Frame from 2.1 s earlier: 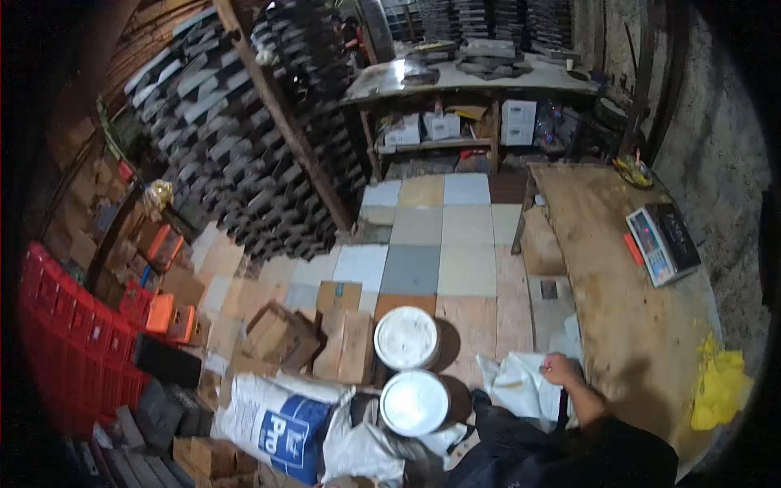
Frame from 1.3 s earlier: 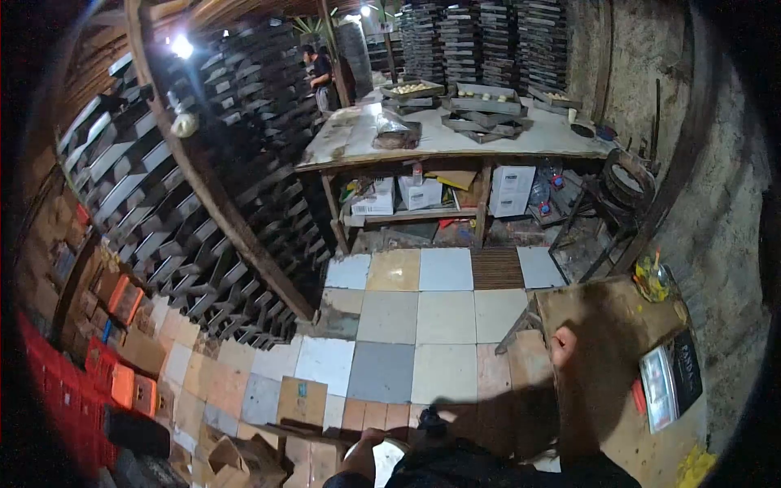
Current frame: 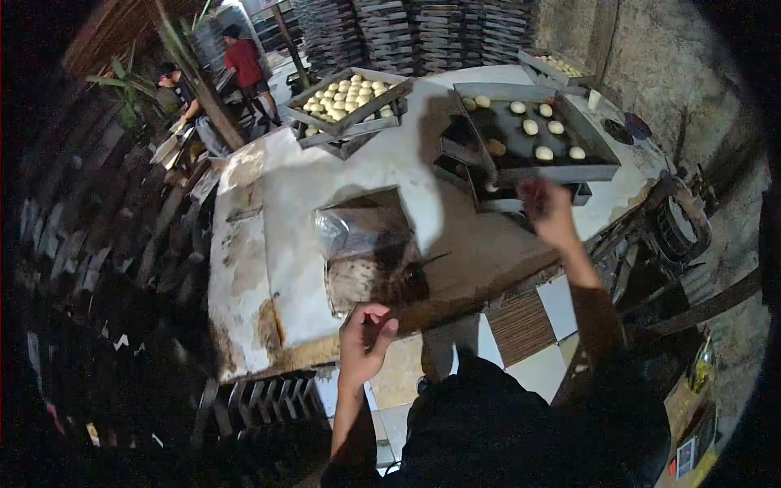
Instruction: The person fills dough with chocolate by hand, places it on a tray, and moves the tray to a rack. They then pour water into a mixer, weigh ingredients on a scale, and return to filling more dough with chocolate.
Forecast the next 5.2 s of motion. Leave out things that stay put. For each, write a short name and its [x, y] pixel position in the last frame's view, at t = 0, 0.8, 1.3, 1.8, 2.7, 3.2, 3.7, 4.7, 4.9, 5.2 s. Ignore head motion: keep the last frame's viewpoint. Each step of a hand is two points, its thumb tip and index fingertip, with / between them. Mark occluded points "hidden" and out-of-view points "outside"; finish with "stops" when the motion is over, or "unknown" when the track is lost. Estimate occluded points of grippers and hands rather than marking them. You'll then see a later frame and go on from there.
pale dough ball: [495, 146] [469, 163] [345, 318] [337, 446] [393, 301] [371, 296] [382, 288] [377, 266] [366, 261] [364, 381]
metal spoon: [427, 261] [427, 261] [427, 261] [427, 261] [421, 265] [414, 243] [420, 259] [432, 257] stops
left hand: [395, 323]/[387, 317] [450, 181]/[442, 169] [352, 326]/[334, 311] [342, 451]/[315, 438] [380, 302]/[389, 297] [364, 298]/[366, 294] [371, 286]/[368, 280] [383, 268]/[362, 263] [395, 277]/[348, 269] [382, 385]/[356, 357]
right hand: [522, 202]/[520, 195] [471, 170]/[460, 146] [376, 319]/[356, 304] [359, 448]/[339, 437] [421, 269]/[418, 258] [435, 245]/[419, 236] [434, 261]/[424, 257] [389, 268]/[388, 254] [378, 273]/[374, 251] [384, 367]/[362, 347]

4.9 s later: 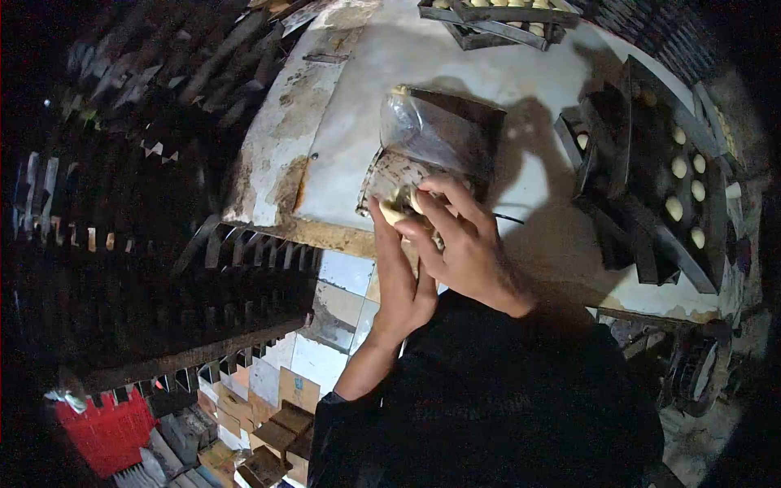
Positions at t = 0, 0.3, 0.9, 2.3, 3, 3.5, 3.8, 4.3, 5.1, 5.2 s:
pale dough ball: [402, 206] [307, 362] [295, 433] [644, 141] stops
pale dough ball: [636, 90] [636, 90] [636, 90] [636, 90] [662, 100] [558, 275] [379, 331] [305, 361] [293, 338] [300, 328]
left hand: [427, 247]/[375, 202] [320, 381]/[316, 326] [276, 452]/[297, 421] [671, 212]/[677, 171] [669, 195]/[669, 166] [574, 294]/[540, 229] [359, 335]/[381, 322] [263, 368]/[304, 343] [271, 344]/[286, 330] [286, 333]/[298, 321]
right hand: [407, 232]/[418, 201] [334, 365]/[322, 332] [312, 439]/[299, 423] [638, 144]/[641, 120] [666, 106]/[654, 91] [577, 264]/[562, 246] [384, 296]/[376, 290] [322, 387]/[314, 382] [376, 381]/[370, 374] [396, 360]/[393, 351]

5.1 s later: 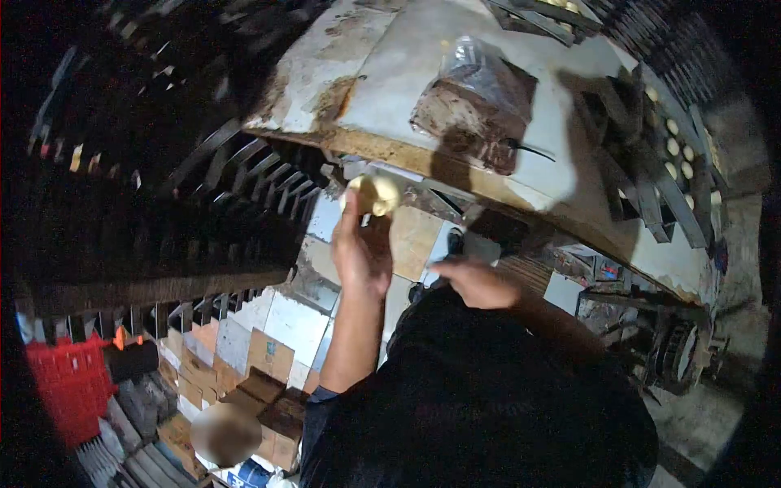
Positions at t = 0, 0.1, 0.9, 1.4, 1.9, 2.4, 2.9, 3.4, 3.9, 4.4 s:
pale dough ball: [372, 195] [382, 185] [483, 141] [485, 119] [498, 132] [485, 123] [418, 184] [398, 259] [572, 169] [626, 173]
metal spoon: [528, 149] [528, 149] [518, 134] [515, 138] [517, 132] [534, 151] stops
left hand: [346, 196]/[365, 185] [372, 182]/[382, 177] [478, 132]/[481, 131] [483, 107]/[484, 108] [483, 118]/[494, 123] [475, 102]/[484, 97] [430, 208]/[394, 157] [433, 260]/[405, 221] [621, 179]/[594, 139] [646, 137]/[640, 128]
right hand: [448, 269]/[442, 261] [464, 252]/[458, 244] [534, 152]/[529, 137] [521, 153]/[517, 148] [534, 147]/[529, 131] [516, 125]/[513, 122] [447, 196]/[450, 176] [416, 282]/[416, 240] [615, 186]/[623, 160] [675, 171]/[680, 153]

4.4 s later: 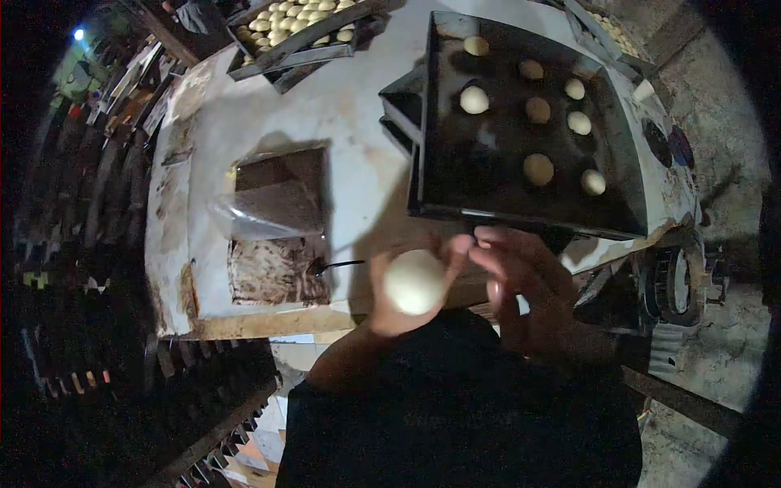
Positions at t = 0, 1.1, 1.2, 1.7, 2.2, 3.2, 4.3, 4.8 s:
pale dough ball: [415, 282] [473, 163] stops
pale dough ball: [476, 46] [476, 45] [459, 47] [324, 339] [267, 410] [245, 314] [258, 293] [213, 358]
metal spoon: [336, 265] [336, 265] [336, 265] [336, 265] [336, 265] [304, 259] hidden [335, 274]
left hand: [409, 228]/[386, 229] [453, 239]/[462, 210] [446, 244]/[453, 211] [327, 370]/[275, 322] [254, 417]/[264, 408] [222, 323]/[230, 304] [228, 303]/[239, 290] [210, 396]/[185, 369]
right hand: [464, 291]/[455, 266] [465, 38]/[466, 25] [462, 43]/[452, 34] [309, 365]/[301, 332] [244, 408]/[243, 400] [318, 271]/[312, 264] [325, 287]/[318, 272] [201, 390]/[192, 378]

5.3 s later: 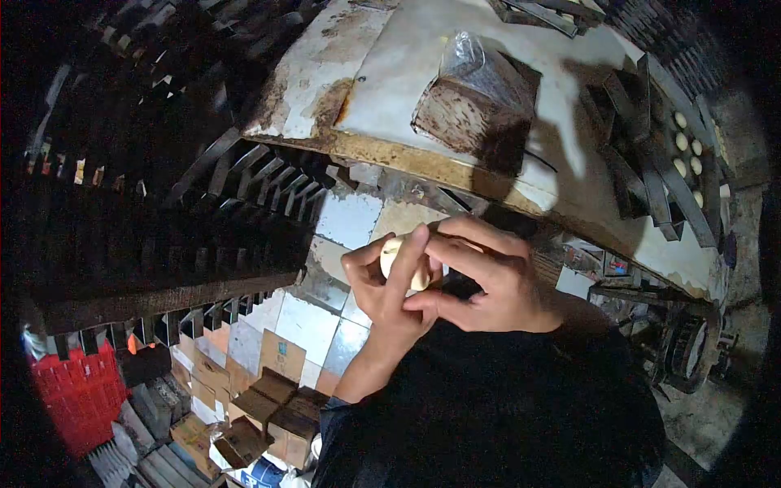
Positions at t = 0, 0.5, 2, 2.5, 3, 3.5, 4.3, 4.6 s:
pale dough ball: [404, 262] [505, 202] [654, 86] stops
metal tray full of dough balls: outside outside outside outside outside [344, 57] [312, 71] [325, 75]
empty metal baking tray: hidden hidden hidden hidden hidden hidden [187, 116] [158, 112]
left hand: [436, 264]/[409, 229] [587, 197]/[558, 157] [589, 14]/[582, 7] outside outside [225, 117]/[239, 109] [219, 131]/[231, 130] [197, 122]/[210, 118]
right hand: [426, 282]/[427, 243] [581, 199]/[586, 171] [676, 82]/[674, 71] [742, 198]/[743, 197] [648, 152]/[631, 150] [455, 88]/[451, 72] [387, 93]/[392, 64] [372, 82]/[375, 54]

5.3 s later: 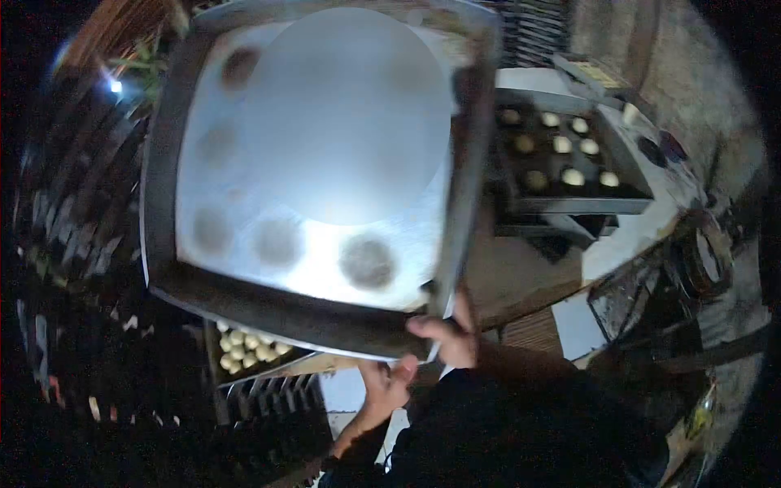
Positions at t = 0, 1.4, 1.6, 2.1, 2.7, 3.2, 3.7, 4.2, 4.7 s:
pale dough ball: [372, 318] [372, 318] [322, 333] [403, 313] [387, 393] [401, 375] [379, 353] [394, 328] [372, 324]
metal spoon: [440, 289] [440, 289] [440, 289] [440, 289] [440, 289] [415, 289] [411, 281] [399, 286] [429, 281]
empty metal baking tray: [320, 177] [555, 146] stops
left hand: [407, 364]/[390, 335] [287, 329]/[278, 332] [297, 323]/[282, 314] [404, 282]/[380, 271] [378, 401]/[384, 387] [370, 381]/[376, 371] [354, 328]/[353, 318] [365, 304]/[375, 298] [345, 324]/[348, 311]
right hand: [420, 314]/[441, 271] [523, 204]/[516, 197] [393, 273]/[389, 268] [412, 275]/[392, 251] [364, 376]/[362, 372] [440, 299]/[432, 284] [420, 290]/[415, 284] [424, 290]/[414, 281] [373, 304]/[370, 300]

